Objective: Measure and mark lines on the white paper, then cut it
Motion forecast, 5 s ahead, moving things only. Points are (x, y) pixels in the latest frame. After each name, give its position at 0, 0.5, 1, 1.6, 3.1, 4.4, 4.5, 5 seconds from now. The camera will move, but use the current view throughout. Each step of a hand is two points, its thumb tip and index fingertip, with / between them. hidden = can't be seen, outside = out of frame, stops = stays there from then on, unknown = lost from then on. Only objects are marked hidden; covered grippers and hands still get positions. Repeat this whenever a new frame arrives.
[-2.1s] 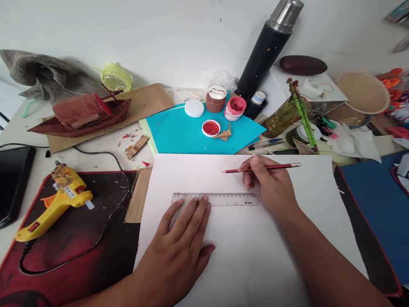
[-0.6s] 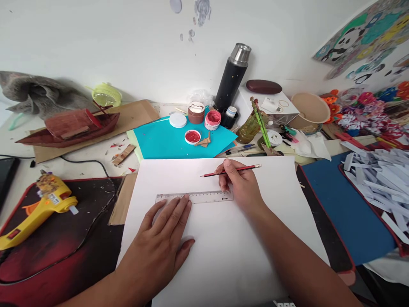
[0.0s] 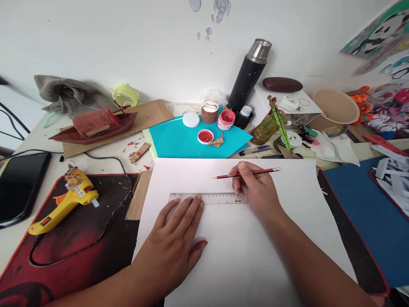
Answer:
red and black pencil: (247, 173) (246, 173) (246, 174) (246, 173) (238, 181) (238, 181) (238, 181) (240, 179)
right hand: (238, 160)/(230, 178) (238, 160)/(230, 178) (239, 159)/(230, 177) (238, 159)/(230, 178) (226, 169)/(223, 189) (224, 169)/(222, 189) (224, 169)/(222, 189) (230, 167)/(224, 186)

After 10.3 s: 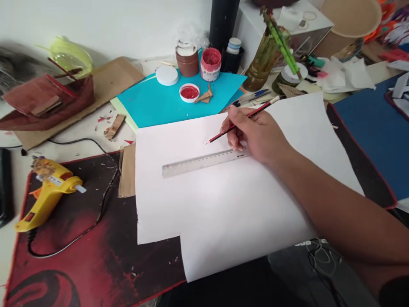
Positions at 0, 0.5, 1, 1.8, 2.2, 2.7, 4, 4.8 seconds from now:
red and black pencil: (243, 120) (244, 122) (243, 122) (246, 119) (251, 113) (247, 117) (195, 152) (193, 153)
right hand: (228, 103)/(226, 133) (229, 100)/(225, 134) (230, 100)/(225, 134) (235, 96)/(228, 132) (241, 89)/(232, 126) (237, 96)/(229, 130) (177, 144)/(174, 163) (175, 147)/(176, 166)

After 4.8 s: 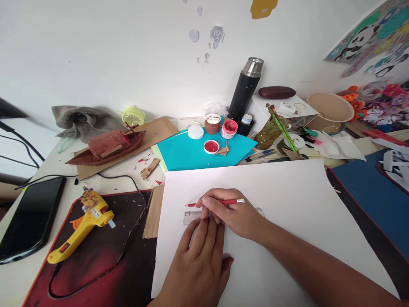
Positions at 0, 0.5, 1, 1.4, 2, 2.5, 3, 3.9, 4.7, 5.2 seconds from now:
red and black pencil: (215, 203) (214, 203) (216, 203) (236, 189) (273, 178) (271, 179) (267, 179) (277, 175) (274, 176) (273, 178)
clear plastic ruler: (223, 217) (223, 216) (224, 216) (220, 217) (226, 216) (235, 212) (237, 210) (238, 208) (236, 209) (233, 209)
left hand: (231, 252)/(223, 224) (230, 252)/(224, 223) (231, 252)/(223, 224) (228, 251)/(225, 222) (227, 248)/(227, 221) (243, 250)/(233, 217) (246, 247)/(238, 216) stops
right hand: (202, 197)/(199, 212) (202, 197)/(198, 212) (204, 196)/(198, 209) (229, 177)/(217, 192) (267, 161)/(258, 181) (266, 163)/(254, 182) (257, 170)/(250, 182) (272, 161)/(259, 177) (268, 162)/(257, 179) (267, 164)/(255, 180)

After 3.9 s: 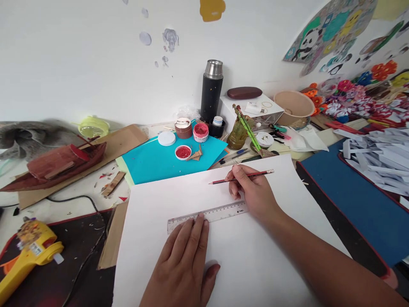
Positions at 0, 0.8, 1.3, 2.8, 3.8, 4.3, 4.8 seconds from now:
red and black pencil: (241, 177) (239, 179) (238, 180) (235, 182) stops
clear plastic ruler: (208, 217) (206, 218) (203, 219) (183, 223) (186, 221) (186, 221) (182, 222)
left hand: (214, 257)/(209, 224) (214, 257)/(211, 224) (215, 259)/(211, 224) (198, 270)/(188, 229) (195, 267)/(190, 228) (194, 266)/(188, 227) (191, 265)/(188, 229)
right hand: (233, 163)/(227, 181) (230, 166)/(225, 183) (228, 167)/(223, 184) (223, 171)/(222, 188) (221, 173)/(221, 189) stops

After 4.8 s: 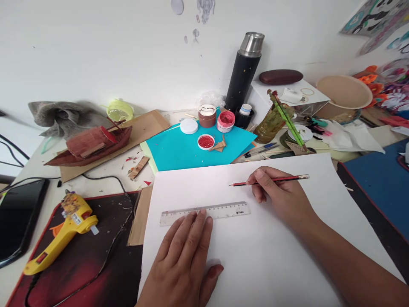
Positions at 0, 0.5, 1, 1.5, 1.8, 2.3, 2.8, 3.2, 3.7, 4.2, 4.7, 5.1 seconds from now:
clear plastic ruler: (204, 213) (197, 213) (195, 214) (194, 214) (193, 215) (193, 215) (193, 216) (193, 217) (192, 216) (205, 216) (213, 214) (213, 213)
left hand: (214, 257)/(212, 222) (220, 261)/(211, 221) (215, 258)/(210, 221) (220, 260)/(212, 221) (218, 260)/(213, 221) (221, 261)/(212, 221) (221, 260)/(212, 221) (220, 260)/(212, 221) (219, 260)/(212, 223) (220, 270)/(213, 226) (211, 252)/(206, 221) (207, 253)/(206, 221)

